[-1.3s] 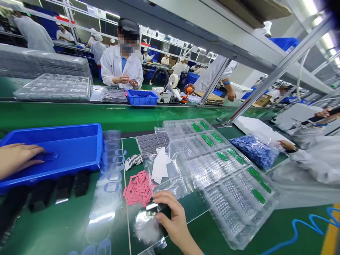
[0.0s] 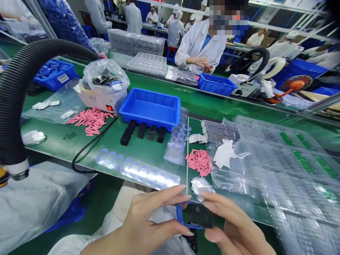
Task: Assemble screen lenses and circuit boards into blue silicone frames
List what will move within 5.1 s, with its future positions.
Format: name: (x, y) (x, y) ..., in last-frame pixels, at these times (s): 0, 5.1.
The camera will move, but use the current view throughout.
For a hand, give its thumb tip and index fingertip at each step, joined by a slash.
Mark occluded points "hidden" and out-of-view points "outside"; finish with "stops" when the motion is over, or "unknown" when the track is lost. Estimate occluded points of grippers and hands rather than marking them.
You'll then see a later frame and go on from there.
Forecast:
blue silicone frame: (189, 215) (180, 217)
dark glass LCD screen: (201, 215) (180, 217)
left hand: (191, 232)/(190, 188) (172, 211)/(185, 208)
right hand: (211, 236)/(206, 210) (193, 216)/(185, 186)

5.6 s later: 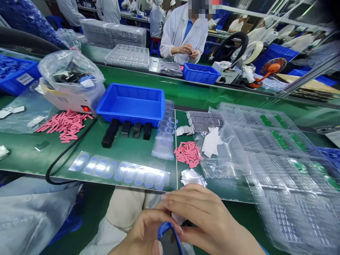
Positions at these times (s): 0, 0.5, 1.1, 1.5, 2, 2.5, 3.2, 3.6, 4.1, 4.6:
blue silicone frame: (169, 239) (172, 242) (176, 239) (181, 243) (185, 243) (182, 237) (163, 216) (151, 231) outside outside
dark glass LCD screen: (171, 243) (173, 245) (176, 241) (181, 246) (185, 245) (182, 238) (162, 214) (151, 230) outside outside
white backlight panel: hidden hidden hidden hidden hidden (186, 208) (172, 197) (165, 207) (118, 225) (4, 216)
left hand: (163, 249)/(173, 229) (164, 249)/(182, 237) (167, 236)/(185, 230) (174, 243)/(192, 240) (174, 244)/(196, 238) (171, 229)/(193, 231) (151, 204)/(165, 203) (140, 222)/(161, 218) unknown
right hand: (171, 224)/(162, 207) (176, 231)/(169, 217) (189, 233)/(177, 210) (197, 233)/(183, 217) (195, 226)/(182, 212) (206, 228)/(185, 212) (200, 182)/(201, 183) (193, 202)/(188, 199) (127, 237)/(110, 214) (4, 210)/outside

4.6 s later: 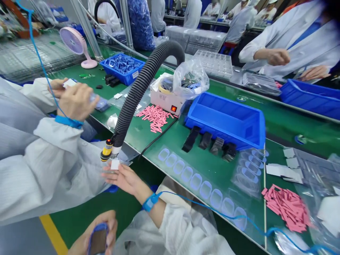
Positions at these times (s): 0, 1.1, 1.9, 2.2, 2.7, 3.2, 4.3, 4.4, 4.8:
blue silicone frame: (98, 240) (83, 190) (141, 201) (197, 224) outside outside outside outside (280, 254)
dark glass LCD screen: (98, 242) (83, 190) (141, 201) (197, 223) outside outside hidden hidden hidden
white backlight panel: (115, 164) (105, 170) (178, 202) (254, 230) outside outside outside outside (281, 254)
left hand: (90, 240)/(112, 227) (87, 187)/(88, 181) (137, 198)/(142, 189) (192, 220)/(194, 204) outside/(262, 233) outside/(281, 246) outside/(273, 238) outside/(274, 237) outside/(268, 232)
right hand: (117, 161)/(107, 163) (104, 169)/(99, 174) (190, 210)/(174, 195) (272, 235)/(242, 222) outside outside outside outside outside

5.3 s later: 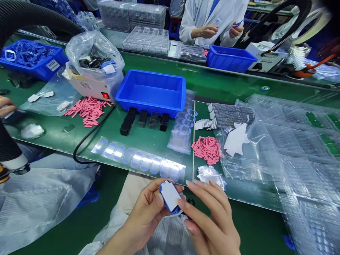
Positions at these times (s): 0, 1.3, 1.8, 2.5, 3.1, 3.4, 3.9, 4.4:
blue silicone frame: (171, 198) (161, 192) (164, 201) (162, 200) (162, 201) (160, 196) (160, 194) (160, 197)
white backlight panel: (171, 196) (161, 190) (163, 198) (161, 198) (162, 199) (159, 195) (160, 193) (161, 197)
pink connector strip: hidden (203, 161) (179, 206) (181, 204) (172, 208) (167, 204) (167, 201) (171, 201)
left hand: (162, 195)/(171, 183) (156, 185)/(164, 180) (156, 193)/(167, 185) (154, 195)/(165, 185) (153, 193)/(162, 184) (151, 193)/(160, 181) (151, 194)/(157, 180) (154, 204)/(155, 184)
right hand: (194, 218)/(180, 205) (202, 164)/(199, 166) (191, 198)/(181, 200) (190, 198)/(181, 199) (184, 199)/(175, 200) (181, 202)/(171, 195) (174, 205)/(168, 190) (165, 211)/(168, 190)

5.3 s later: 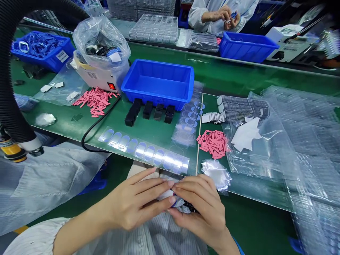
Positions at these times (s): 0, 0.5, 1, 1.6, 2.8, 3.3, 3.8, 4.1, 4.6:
blue silicone frame: (171, 198) (164, 194) (152, 172) (156, 156) (171, 155) (186, 140) (177, 143) (175, 144) (52, 207)
dark glass LCD screen: hidden (164, 193) (152, 172) (156, 156) (171, 155) (186, 139) (178, 142) (132, 166) (52, 207)
blue-rimmed clear screen lens: hidden hidden hidden hidden (187, 139) (191, 140) (191, 130) (239, 147) (85, 167)
clear protective film: hidden (164, 174) (178, 161) (178, 161) hidden hidden hidden hidden hidden
left hand: (162, 207)/(174, 203) (163, 188)/(173, 188) (150, 168)/(157, 167) (152, 153)/(157, 150) (170, 149)/(175, 147) (186, 134)/(189, 132) (176, 139)/(177, 135) (171, 146)/(175, 141) (45, 205)/(58, 196)
right hand: (171, 202)/(175, 194) (162, 213)/(169, 180) (171, 181)/(175, 158) (184, 169)/(180, 166) (186, 146)/(186, 138) (190, 149)/(191, 137) (200, 138)/(196, 129) (241, 150)/(224, 135) (84, 165)/(77, 168)

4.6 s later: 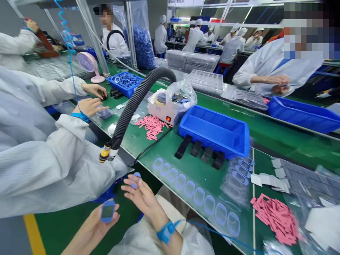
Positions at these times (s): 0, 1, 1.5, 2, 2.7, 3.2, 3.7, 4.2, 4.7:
blue silicone frame: (108, 211) (73, 193) (105, 179) (163, 206) (216, 219) (225, 218) (234, 229) (232, 233) (242, 231)
dark glass LCD screen: (108, 211) (73, 193) (105, 178) (163, 206) (216, 218) (225, 218) (237, 232) (236, 237) hidden
blue-rimmed clear screen lens: (135, 181) (101, 170) (135, 194) (220, 228) outside outside (245, 235) (238, 238) (248, 238)
left hand: (106, 206)/(112, 200) (74, 193)/(77, 184) (105, 181)/(108, 171) (158, 200)/(162, 194) (206, 208)/(220, 209) (212, 206)/(225, 207) (229, 228)/(230, 213) (229, 238)/(231, 223) (232, 235)/(252, 231)
right hand: (138, 179)/(127, 178) (103, 166)/(94, 171) (138, 192)/(130, 190) (230, 230)/(206, 213) outside/(260, 238) outside/(269, 241) (243, 243)/(256, 224) (238, 246)/(241, 227) (234, 242)/(265, 238)

